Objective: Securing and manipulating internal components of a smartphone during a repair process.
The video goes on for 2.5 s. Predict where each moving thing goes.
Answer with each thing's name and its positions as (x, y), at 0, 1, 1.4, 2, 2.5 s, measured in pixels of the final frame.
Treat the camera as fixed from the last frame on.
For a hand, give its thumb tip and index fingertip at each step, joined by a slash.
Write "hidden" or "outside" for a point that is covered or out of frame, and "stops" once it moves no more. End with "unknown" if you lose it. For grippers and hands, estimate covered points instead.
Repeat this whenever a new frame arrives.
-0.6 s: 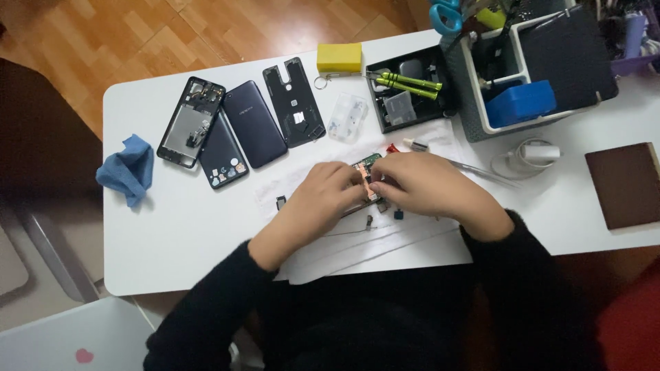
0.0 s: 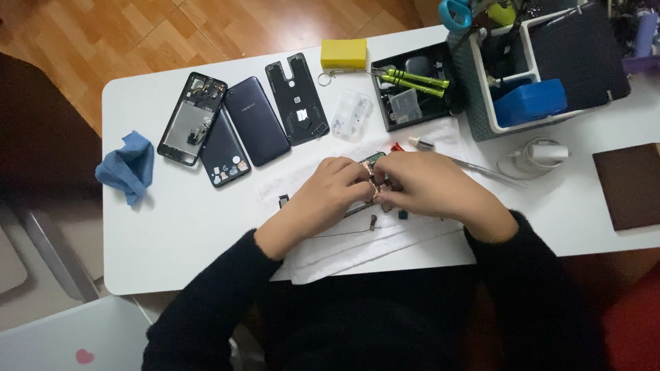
left hand: (367, 195)/(368, 191) (343, 175)/(351, 169) (340, 176)/(350, 168) (352, 204)/(352, 186) (349, 204)/(355, 187)
right hand: (383, 198)/(381, 182) (373, 199)/(375, 194) stops

